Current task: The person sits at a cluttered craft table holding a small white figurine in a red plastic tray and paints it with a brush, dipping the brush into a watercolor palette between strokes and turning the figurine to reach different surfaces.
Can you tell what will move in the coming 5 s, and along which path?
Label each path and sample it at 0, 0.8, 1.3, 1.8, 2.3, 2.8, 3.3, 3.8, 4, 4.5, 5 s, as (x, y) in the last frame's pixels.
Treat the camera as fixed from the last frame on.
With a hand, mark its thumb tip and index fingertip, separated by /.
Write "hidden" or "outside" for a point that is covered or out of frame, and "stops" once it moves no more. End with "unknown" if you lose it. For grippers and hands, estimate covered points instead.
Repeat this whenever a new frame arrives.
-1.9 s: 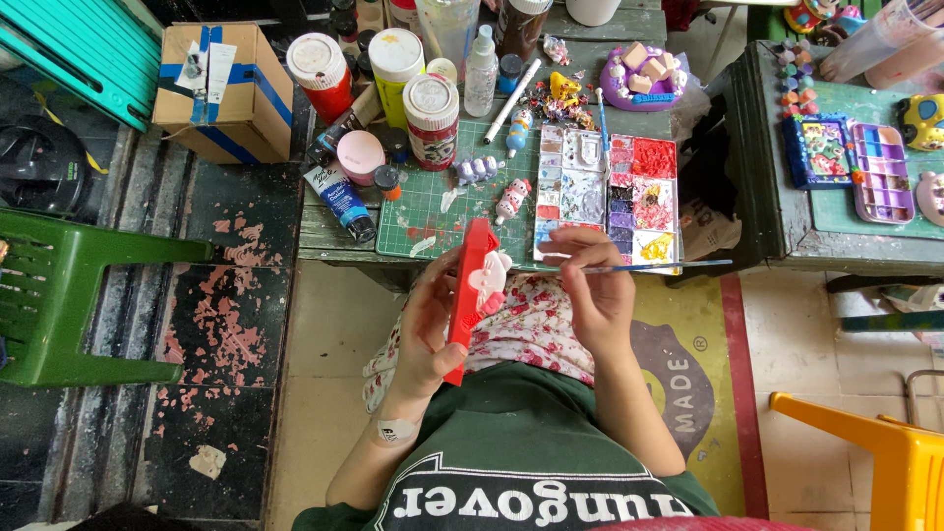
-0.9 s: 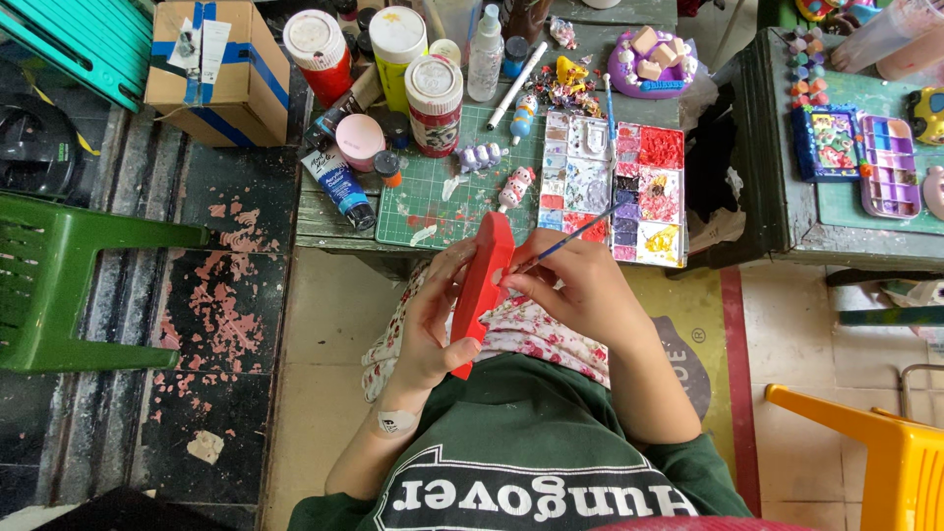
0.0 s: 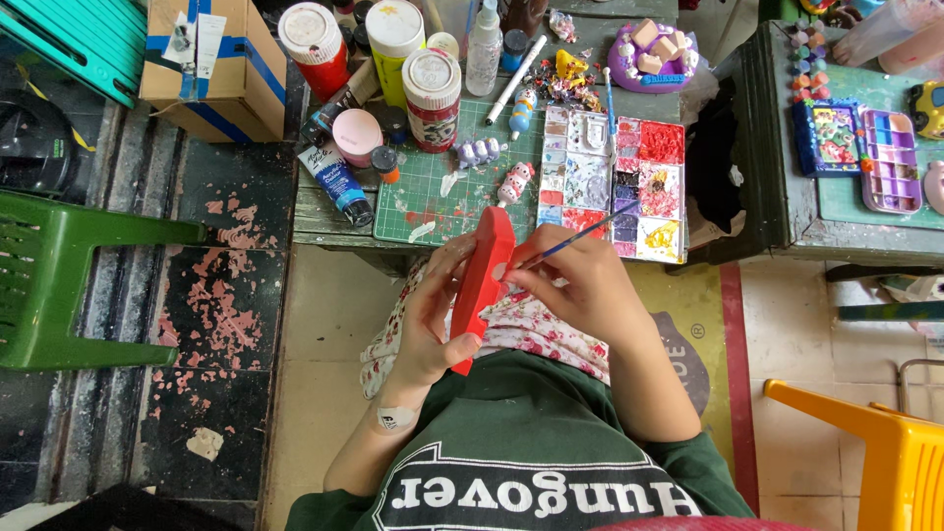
thin blue paintbrush: (572, 239) (570, 244) (560, 244) (558, 245) (557, 246) (560, 248) (593, 249) (584, 246) (589, 245) (650, 254) (570, 239)
right hand: (509, 277)/(521, 265) (508, 280)/(517, 266) (506, 282)/(513, 269) (506, 283)/(514, 269) (506, 281)/(515, 267) (512, 273)/(516, 263) (522, 271)/(534, 261) (517, 274)/(526, 260) (524, 269)/(530, 259) (579, 253)/(583, 246) (509, 272)/(513, 263)

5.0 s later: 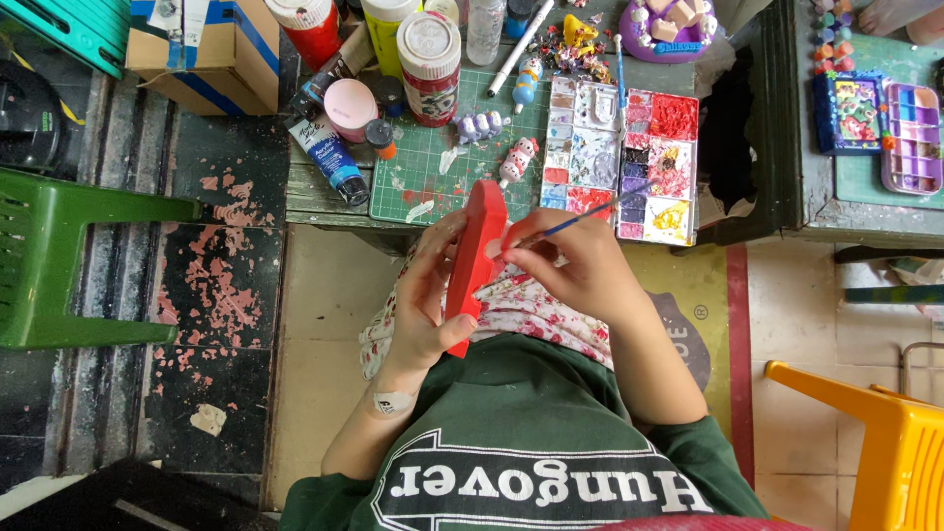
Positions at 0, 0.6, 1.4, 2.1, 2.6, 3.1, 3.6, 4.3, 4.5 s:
red tray with white cat figurine: (475, 261) (474, 260) (474, 262) (468, 252) (437, 249) (424, 250) stops
thin blue paintbrush: (577, 220) (563, 219) (583, 214) (640, 251) (600, 277) (588, 281) (579, 279) (579, 272) (579, 270)
left hand: (470, 320)/(462, 220) (469, 321)/(463, 220) (469, 319)/(462, 219) (470, 309)/(438, 207) (431, 295)/(415, 212) (365, 275)/(408, 233) (363, 269)/(409, 227) stops
right hand: (512, 255)/(516, 245) (509, 257)/(510, 244) (513, 251)/(521, 238) (576, 238)/(592, 234) (573, 269)/(580, 262) (559, 276)/(566, 271) (545, 279)/(553, 271) (543, 273)/(551, 265) (545, 269)/(552, 264)

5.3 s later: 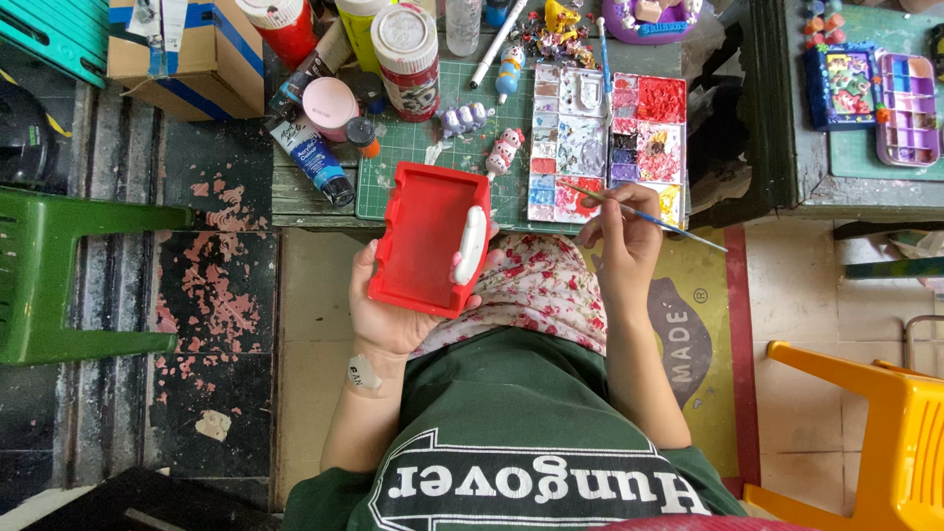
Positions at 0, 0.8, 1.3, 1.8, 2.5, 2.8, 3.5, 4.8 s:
red tray with white cat figurine: (431, 239) (392, 258) (400, 269) (406, 260) (436, 264) (448, 261) (444, 258) (435, 251)
thin blue paintbrush: (646, 217) (644, 165) (594, 129) (591, 134) (649, 235) (600, 292) (608, 274) (581, 304)
left hand: (371, 240)/(453, 214) (271, 294)/(399, 214) (300, 328)/(421, 209) (309, 308)/(408, 204) (336, 266)/(420, 225) (348, 262)/(427, 223) (347, 259)/(421, 220) (343, 252)/(421, 212)
right hand: (610, 204)/(615, 199) (611, 159)/(613, 159) (570, 137)/(579, 135) (564, 139)/(574, 136) (599, 221)/(608, 217) (551, 283)/(563, 274) (561, 266)/(570, 258) (525, 280)/(528, 279)

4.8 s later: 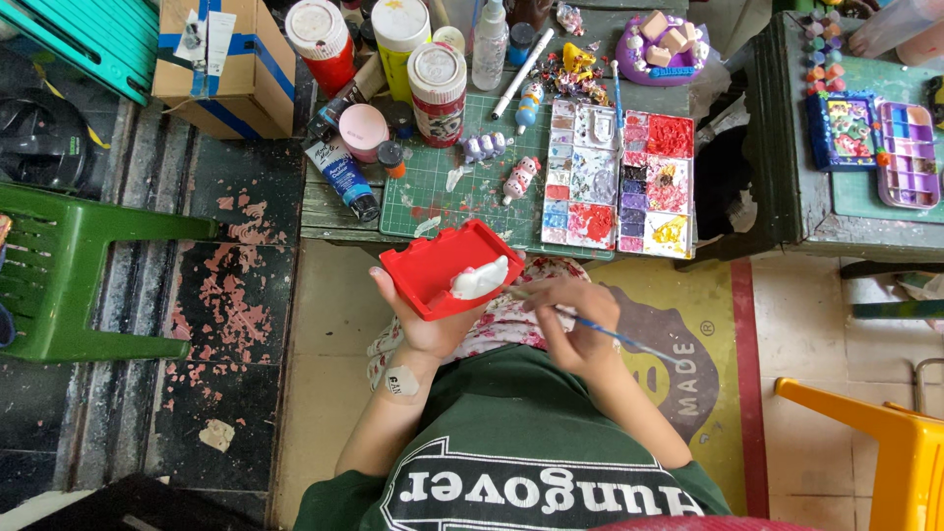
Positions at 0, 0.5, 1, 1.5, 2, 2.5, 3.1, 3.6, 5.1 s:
thin blue paintbrush: (590, 324) (605, 293) (608, 281) (596, 299) (575, 346) (572, 323) (562, 350) (564, 351) (605, 166)
left hand: (365, 268)/(440, 233) (362, 272)/(437, 231) (359, 274)/(435, 226) (359, 274)/(442, 220) (356, 277)/(425, 232) (356, 277)/(430, 229) (360, 277)/(431, 230) (363, 276)/(434, 228) (357, 272)/(420, 228)
right hand: (537, 300)/(540, 299) (548, 281)/(551, 275) (563, 272)/(565, 268) (540, 292)/(539, 290) (527, 302)/(535, 304) (530, 293)/(536, 296) (510, 317)/(515, 316) (511, 311)/(518, 317) (574, 169)/(587, 171)

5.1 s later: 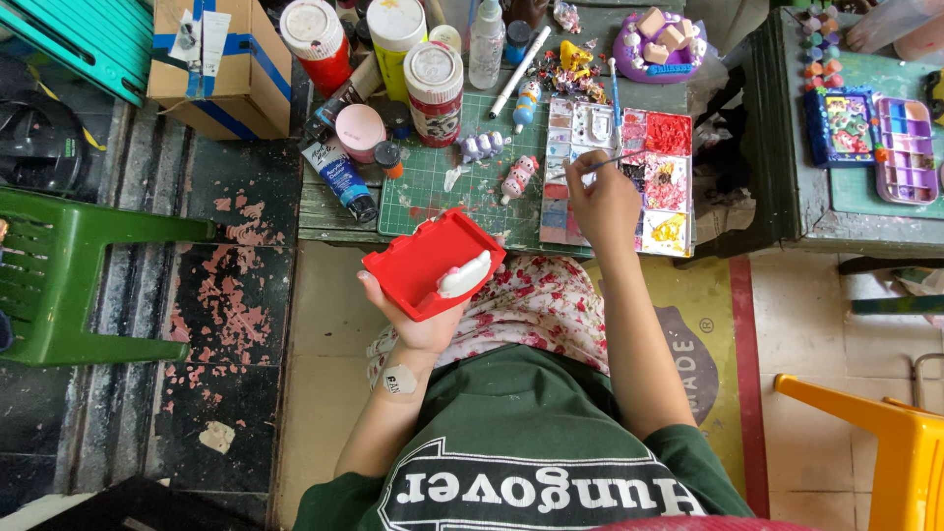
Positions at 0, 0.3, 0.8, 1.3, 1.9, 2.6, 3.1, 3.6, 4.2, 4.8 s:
red tray with white cat figurine: (434, 264) (435, 264) (439, 267) (434, 270) (437, 277) (443, 285) stops
thin blue paintbrush: (602, 164) (603, 167) (599, 303) (598, 304) (600, 312) (626, 329) (610, 328) (603, 329) stops
left hand: (355, 273)/(417, 227) (357, 272)/(416, 229) (372, 292)/(421, 239) (374, 314)/(439, 228) (390, 354)/(412, 211) (403, 325)/(400, 217) (463, 358)/(412, 222) (469, 382)/(387, 247) (478, 378)/(387, 235) (470, 370)/(393, 245)
right hand: (571, 167)/(584, 169) (572, 167)/(583, 166) (547, 298)/(552, 293) (551, 295)/(556, 290) (559, 306)/(563, 305) (565, 306)/(569, 308) (552, 298)/(562, 298) (547, 301)/(556, 304) (543, 306)/(550, 309) (546, 313)/(550, 310)

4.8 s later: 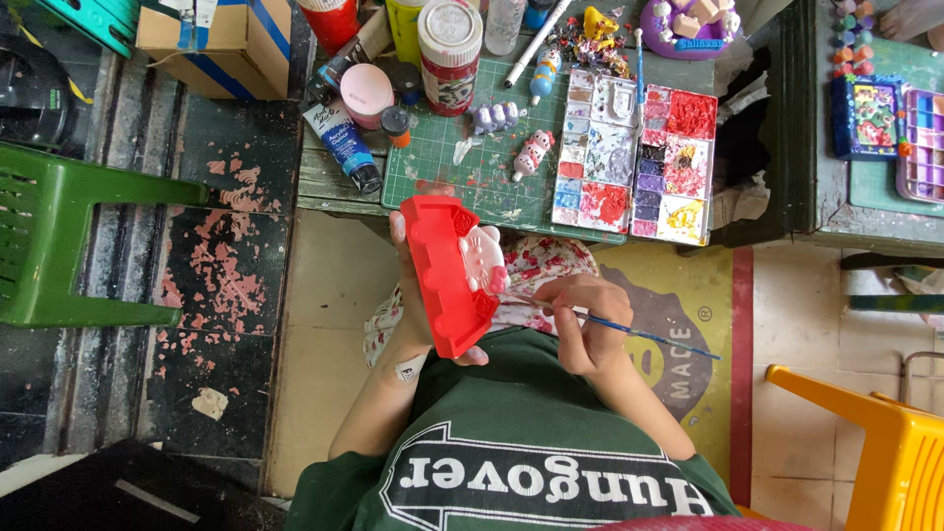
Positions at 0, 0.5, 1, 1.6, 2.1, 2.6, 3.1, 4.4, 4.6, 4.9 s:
red tray with white cat figurine: (450, 274) (450, 275) (450, 276) (450, 276) (445, 276) (425, 258) (433, 249) (438, 260) stops
thin blue paintbrush: (612, 324) (618, 323) (620, 323) (614, 323) (620, 296) (611, 298) (593, 282) (604, 277) stops
left hand: (476, 359)/(399, 223) (484, 363)/(394, 221) (483, 369)/(393, 212) (480, 371)/(391, 218) (464, 361)/(399, 214) (390, 324)/(408, 218) (377, 285)/(417, 228) (383, 341)/(441, 200) (387, 344)/(448, 204) (394, 347)/(453, 206)
right hand: (559, 301)/(563, 299) (560, 297)/(566, 294) (561, 294)/(568, 291) (558, 291)/(566, 291) (575, 289)/(574, 285) (580, 294)/(582, 285) (551, 273)/(561, 264) (561, 275)/(564, 271) stops

